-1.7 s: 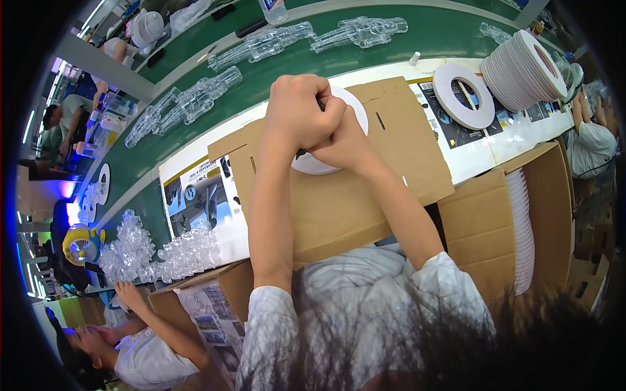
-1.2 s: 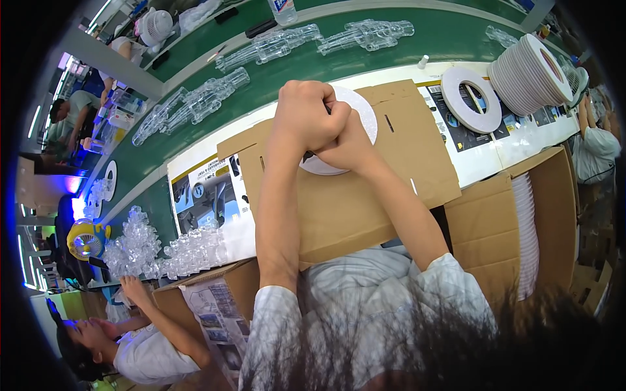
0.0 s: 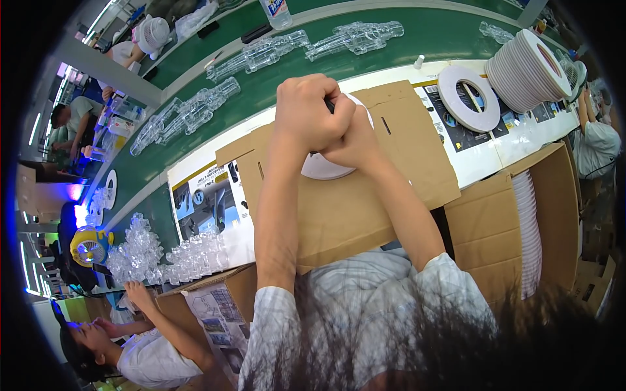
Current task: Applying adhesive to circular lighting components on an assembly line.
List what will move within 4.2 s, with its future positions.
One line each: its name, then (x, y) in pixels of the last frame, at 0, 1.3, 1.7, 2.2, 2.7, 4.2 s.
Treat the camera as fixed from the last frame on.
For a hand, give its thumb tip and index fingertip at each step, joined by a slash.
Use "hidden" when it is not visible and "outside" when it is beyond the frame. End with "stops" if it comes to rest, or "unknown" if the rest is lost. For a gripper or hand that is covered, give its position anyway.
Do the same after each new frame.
black glue bottle: (330, 109) (281, 96) (279, 96) (281, 96) (294, 98) (407, 84)
left hand: (339, 101)/(329, 103) (286, 78)/(283, 84) (284, 80)/(281, 85) (286, 79)/(284, 84) (300, 74)/(297, 81) (282, 154)/(308, 133)
right hand: (316, 137)/(316, 124) (278, 122)/(284, 122) (277, 121)/(281, 119) (278, 121)/(284, 119) (294, 120)/(300, 118) (413, 74)/(399, 81)

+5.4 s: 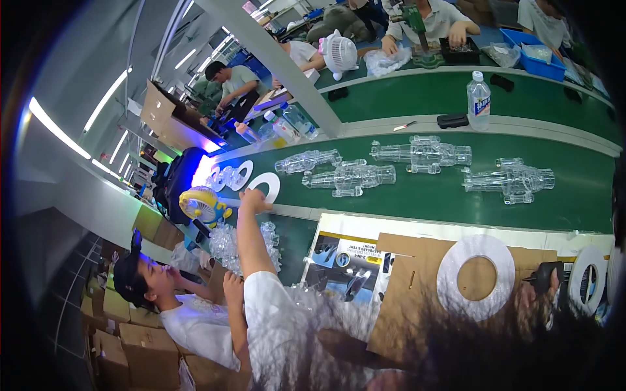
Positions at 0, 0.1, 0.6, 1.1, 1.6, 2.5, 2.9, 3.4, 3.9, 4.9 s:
flat white ring: (262, 189) (268, 191) (263, 192) (259, 174) (263, 175) (258, 180) stops
left hand: (269, 208)/(264, 200) (274, 209)/(269, 202) (267, 212)/(264, 208) (271, 209)/(267, 205) (278, 175)/(272, 169) (524, 202)/(516, 201) (512, 213)/(512, 200) (524, 243)/(523, 224) (547, 275)/(544, 260) (543, 264)/(541, 249)
right hand: (554, 273)/(542, 267) (555, 277)/(544, 270) (554, 283)/(543, 277) (556, 278)/(545, 272) (558, 265)/(544, 258) (568, 268)/(553, 264) (560, 266)/(547, 261) (550, 266)/(549, 266) (547, 268)/(546, 265) (552, 269)/(549, 263)

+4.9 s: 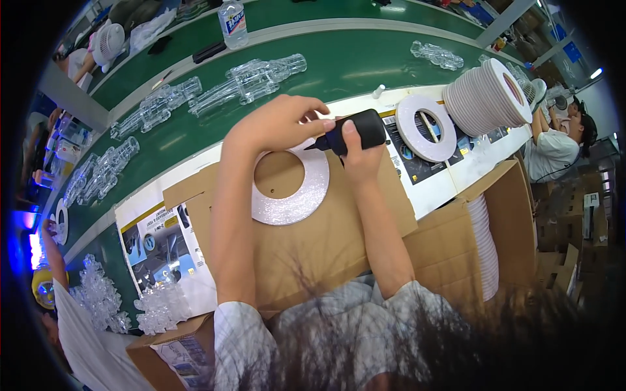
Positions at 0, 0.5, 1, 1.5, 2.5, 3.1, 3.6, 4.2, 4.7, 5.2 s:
black glue bottle: (354, 133) (373, 101) (377, 129) (373, 131) (373, 127) (363, 137) (363, 131) (379, 135) (377, 134) (384, 130)
left hand: (329, 123)/(323, 115) (280, 149)/(274, 124) (273, 155)/(274, 130) (274, 155)/(275, 130) (275, 153)/(277, 128) (279, 153)/(278, 127) (280, 154)/(279, 127) (281, 153)/(279, 127) (281, 152)/(280, 127) (294, 114)/(286, 108)
right hand: (347, 124)/(342, 122) (409, 96)/(379, 70) (416, 109)/(389, 114) (408, 115)/(384, 120) (405, 106)/(384, 112) (392, 115)/(372, 127) (391, 109)/(372, 116) (412, 111)/(390, 123) (409, 113)/(386, 123) (416, 109)/(396, 117)

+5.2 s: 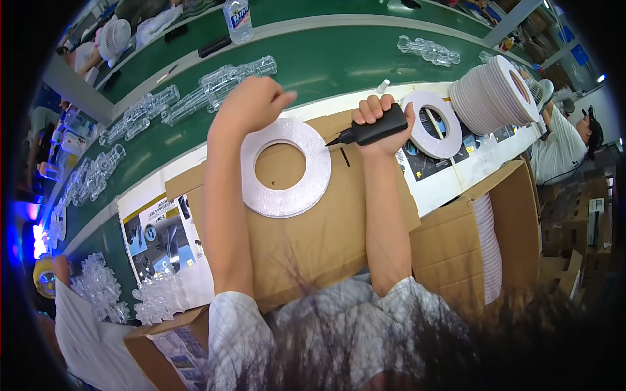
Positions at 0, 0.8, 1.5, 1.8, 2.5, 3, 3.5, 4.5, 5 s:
black glue bottle: (378, 124) (342, 79) (308, 82) (333, 90) (335, 92) (337, 87) (354, 123) (281, 144) (284, 141)
left hand: (283, 109)/(276, 102) (377, 92)/(359, 80) (339, 82)/(326, 84) (362, 109)/(348, 78) (368, 86)/(360, 90) (373, 84)/(365, 82) (386, 120)/(350, 101) (293, 109)/(283, 112) (300, 110)/(288, 113)
right hand: (412, 103)/(390, 111) (406, 98)/(394, 77) (319, 120)/(337, 94) (322, 128)/(341, 102) (342, 114)/(339, 99) (333, 116)/(336, 89) (320, 144)/(326, 122) (264, 155)/(267, 138) (267, 150)/(271, 142)

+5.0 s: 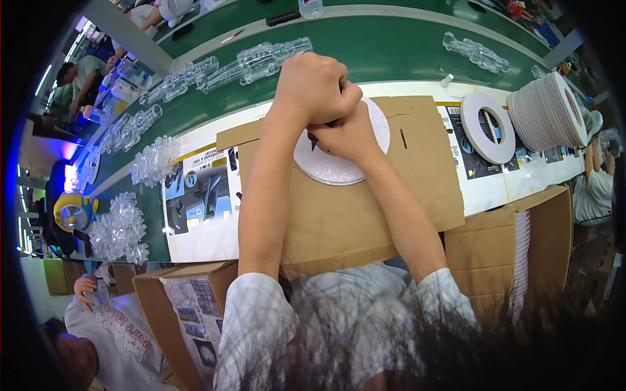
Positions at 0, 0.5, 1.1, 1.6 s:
right hand: (307, 122)/(314, 115) (309, 127)/(314, 101) (303, 130)/(312, 104) (306, 130)/(311, 112)

